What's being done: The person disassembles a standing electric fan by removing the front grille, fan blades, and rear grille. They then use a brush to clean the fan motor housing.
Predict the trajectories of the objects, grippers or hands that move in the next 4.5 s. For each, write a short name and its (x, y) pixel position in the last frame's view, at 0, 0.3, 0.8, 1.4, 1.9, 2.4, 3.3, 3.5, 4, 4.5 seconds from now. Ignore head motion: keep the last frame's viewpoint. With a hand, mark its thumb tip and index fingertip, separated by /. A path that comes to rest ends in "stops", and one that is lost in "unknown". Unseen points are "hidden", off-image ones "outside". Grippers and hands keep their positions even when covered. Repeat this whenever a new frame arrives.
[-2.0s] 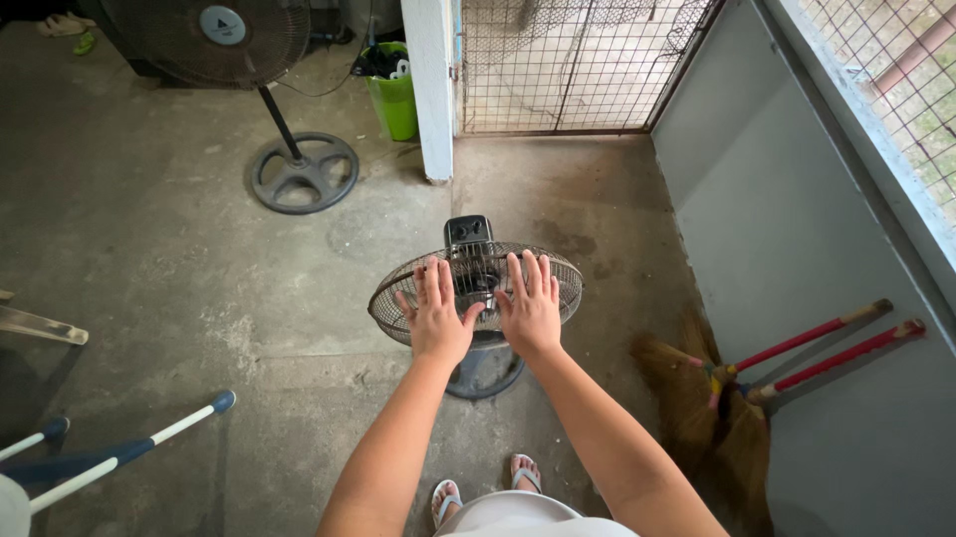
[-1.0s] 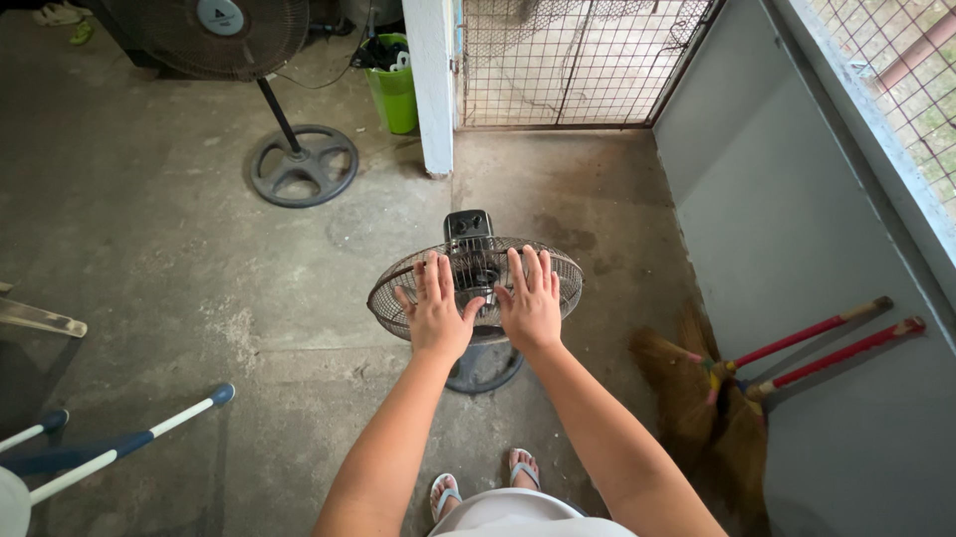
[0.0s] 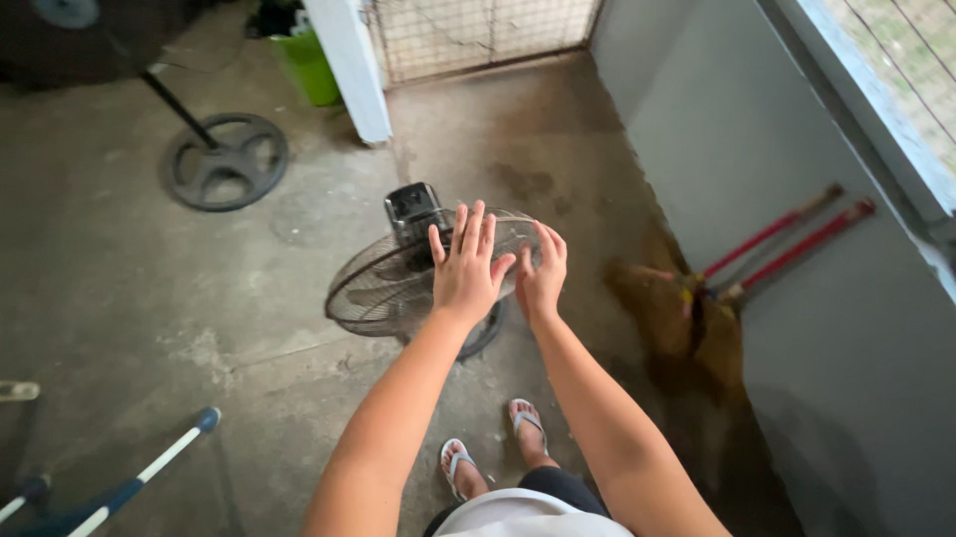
left hand: (511, 257)/(489, 217) (516, 254)/(504, 214) (516, 254)/(506, 215) (510, 254)/(507, 219) (516, 255)/(512, 223) (524, 255)/(521, 217) (328, 307)/(343, 308) (341, 301)/(355, 306) stops
right hand: (525, 246)/(536, 225) (537, 245)/(537, 243) (523, 224)/(523, 240) (525, 224)/(528, 240) (534, 241)/(541, 250) (538, 227)/(549, 223) (349, 289)/(335, 273) (345, 287)/(337, 275) (343, 285)/(343, 286) (349, 286)/(341, 288)

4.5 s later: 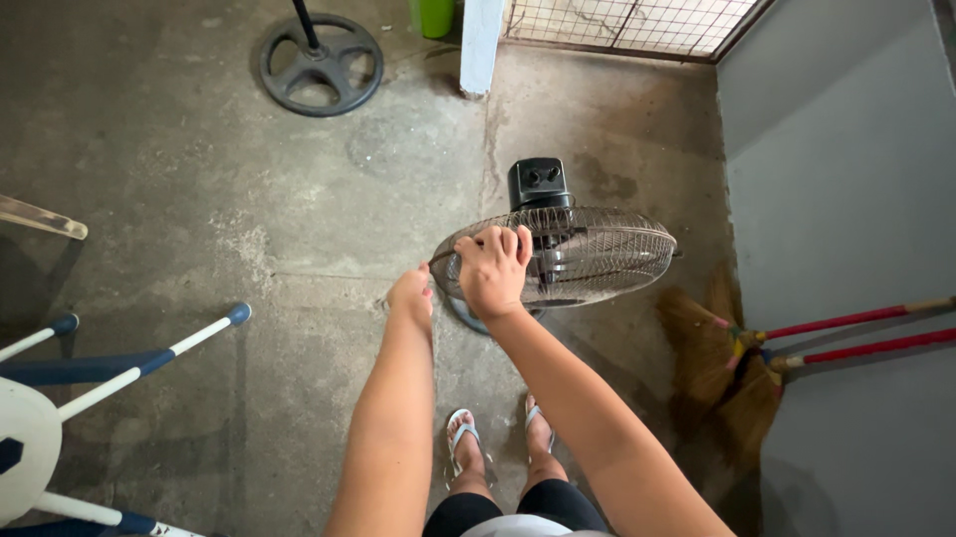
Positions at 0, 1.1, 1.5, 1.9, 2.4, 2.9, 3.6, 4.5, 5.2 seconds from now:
left hand: (425, 260)/(425, 270) (600, 287)/(607, 260) (602, 287)/(621, 261) (604, 257)/(625, 239) (593, 256)/(608, 235) (599, 255)/(608, 233) (578, 254)/(584, 235) (534, 256)/(522, 227) (527, 229)/(532, 220)
right hand: (466, 248)/(459, 248) (620, 276)/(651, 262) (616, 276)/(607, 275) (610, 242)/(599, 227) (599, 227)/(582, 221) (597, 228)/(586, 220) (586, 231)/(578, 232) (571, 231)/(563, 230) (550, 232)/(551, 227)

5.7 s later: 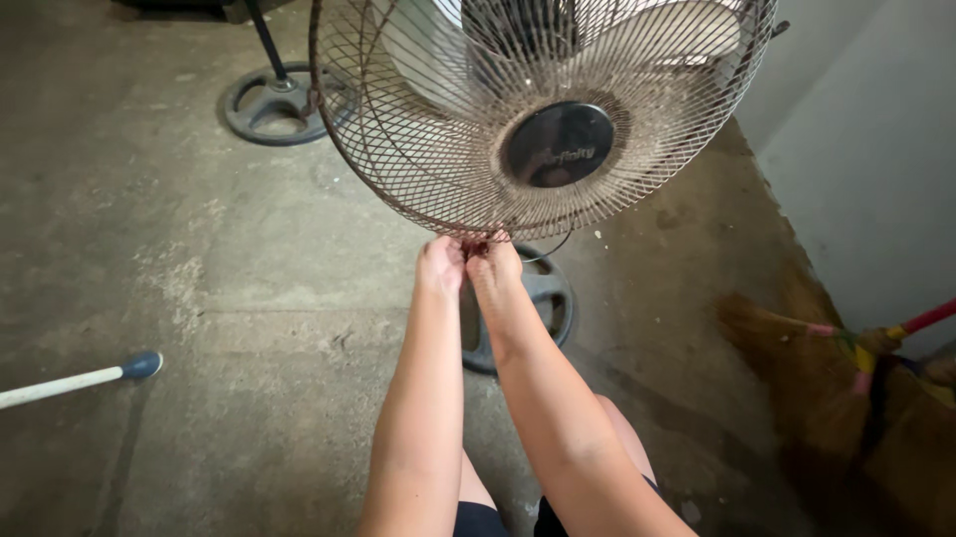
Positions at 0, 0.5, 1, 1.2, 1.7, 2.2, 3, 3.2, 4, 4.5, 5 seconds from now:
front wire fan grille with black badge: (548, 95) (548, 95) (548, 95) (548, 95) (548, 95) (548, 95) (548, 95) (548, 95) (548, 95) (548, 95) (500, 68)
left hand: (454, 217)/(467, 211) (457, 220)/(469, 216) (483, 211)/(395, 198) (482, 212)/(416, 184) (481, 204)/(424, 192) (481, 209)/(444, 195) (592, 214)/(606, 182) (589, 198)/(600, 154) (561, 181)/(594, 150) (539, 196)/(492, 176) (306, 198)/(332, 170)
right hand: (490, 216)/(494, 221) (497, 213)/(494, 216) (458, 216)/(438, 207) (452, 221)/(435, 212) (452, 217)/(438, 219) (445, 223)/(437, 227) (611, 185)/(590, 183) (620, 174)/(603, 185) (585, 190)/(582, 184) (630, 188)/(613, 182) (662, 201)/(639, 184)

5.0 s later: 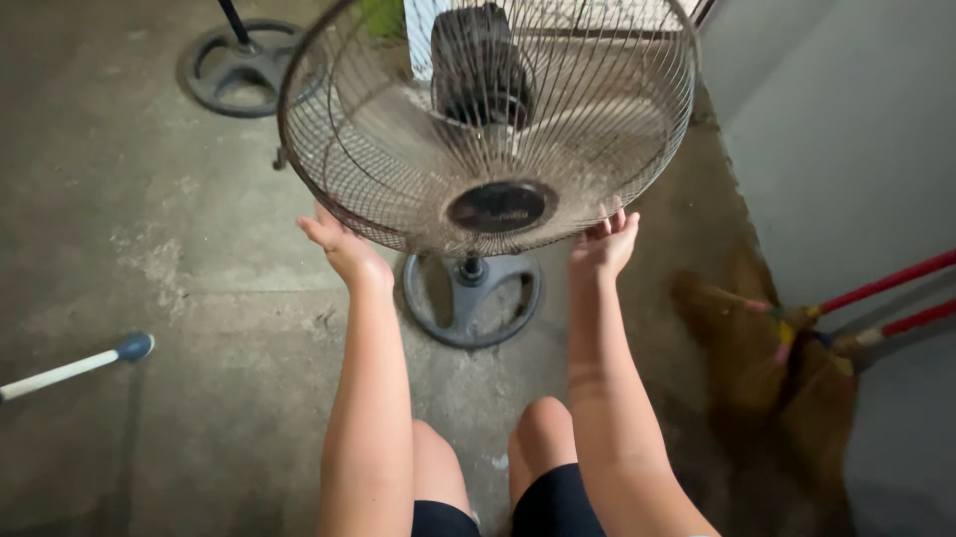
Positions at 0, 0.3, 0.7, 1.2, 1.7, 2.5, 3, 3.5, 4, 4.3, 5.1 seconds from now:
front wire fan grille with black badge: (490, 134) (481, 167) (474, 213) (485, 255) (524, 407) outside outside outside outside outside outside
left hand: (300, 222)/(322, 187) (306, 244)/(324, 220) (296, 281)/(310, 264) (284, 318)/(299, 315) (297, 321)/(328, 371) (501, 444)/(513, 384) outside outside outside outside outside
right hand: (637, 216)/(616, 196) (626, 237)/(606, 213) (615, 271)/(601, 250) (650, 327)/(619, 301) (722, 430)/(626, 390) outside unknown

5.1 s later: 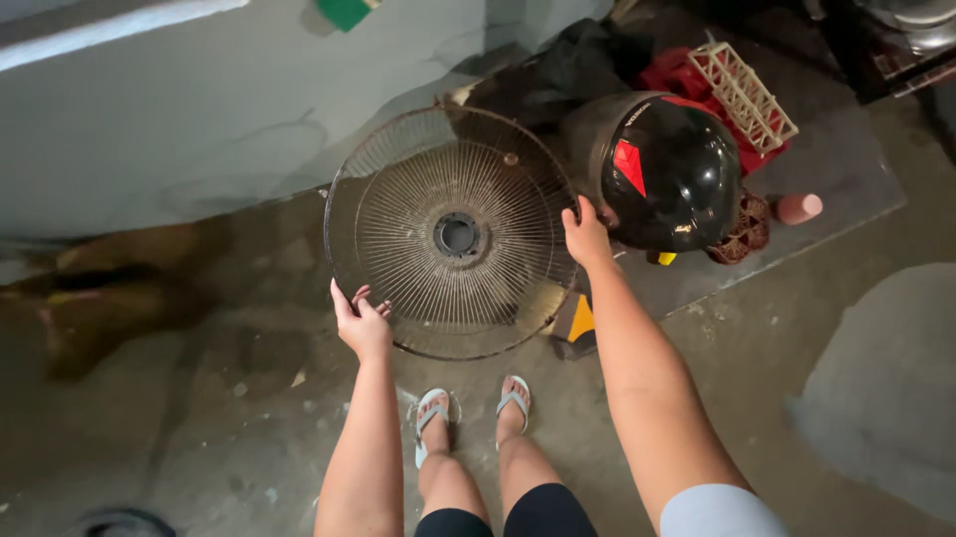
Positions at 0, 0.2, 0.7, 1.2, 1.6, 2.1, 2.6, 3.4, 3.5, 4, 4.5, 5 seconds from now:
front wire fan grille with black badge: (456, 233) (476, 219) (517, 211) (520, 207) (513, 204) (513, 204) (513, 204) hidden hidden hidden hidden hidden
left hand: (363, 298)/(335, 278) (390, 280)/(360, 260) (436, 257)/(414, 236) (446, 247)/(398, 225) (469, 273)/(443, 225) (228, 425)/(138, 412) outside outside outside outside outside outside
right hand: (567, 211)/(582, 196) (593, 195)/(605, 179) (603, 215)/(614, 179) (538, 255)/(545, 227) (495, 266)/(505, 224) (275, 380)/(248, 331) outside outside outside outside outside outside

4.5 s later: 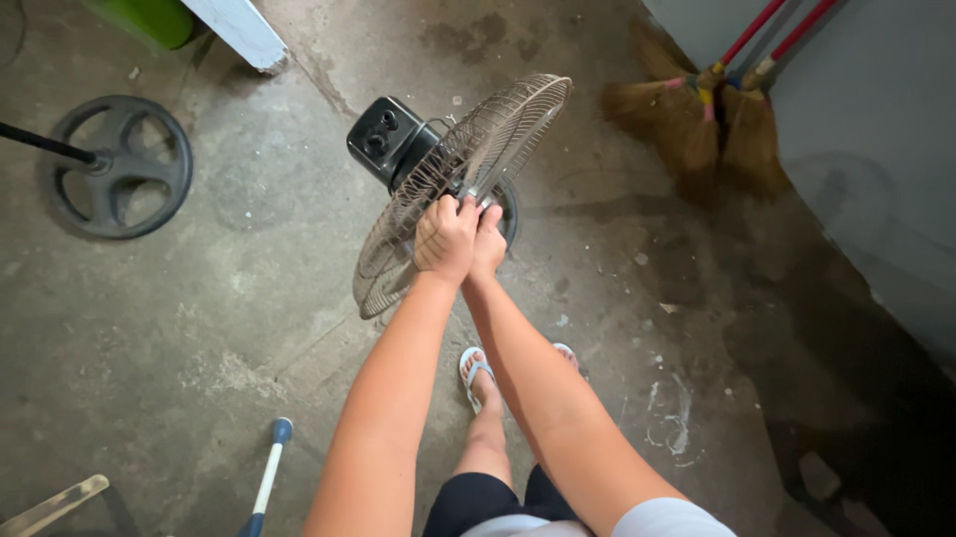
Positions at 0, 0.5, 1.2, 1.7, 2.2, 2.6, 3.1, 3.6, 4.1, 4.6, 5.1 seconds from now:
grey three-blade fan propeller: (471, 198) (473, 192) (475, 191) (476, 191) (478, 190) (480, 190) (484, 190) (506, 172) (515, 138) (517, 125) (526, 129)
black blade cap nut: (485, 210) (488, 203) (492, 204) (492, 203) (492, 202) (494, 201) (493, 209) (517, 183) (513, 115) stops
left hand: (476, 208)/(468, 201) (479, 210)/(471, 197) (478, 206)/(471, 197) (480, 212)/(473, 197) (481, 208)/(473, 200) (485, 215)/(475, 204) (482, 200)/(474, 195) (500, 162)/(497, 147) (497, 118)/(490, 110) (484, 130)/(479, 133) (491, 131)/(486, 136)
right hand: (492, 205)/(467, 218) (488, 203)/(475, 214) (485, 201)/(479, 215) (496, 195)/(465, 220) (497, 201)/(474, 215) (501, 201)/(483, 210) (501, 205)/(480, 220) (535, 185)/(509, 194) (507, 143)/(515, 132) (498, 143)/(532, 131) (501, 147)/(530, 131)

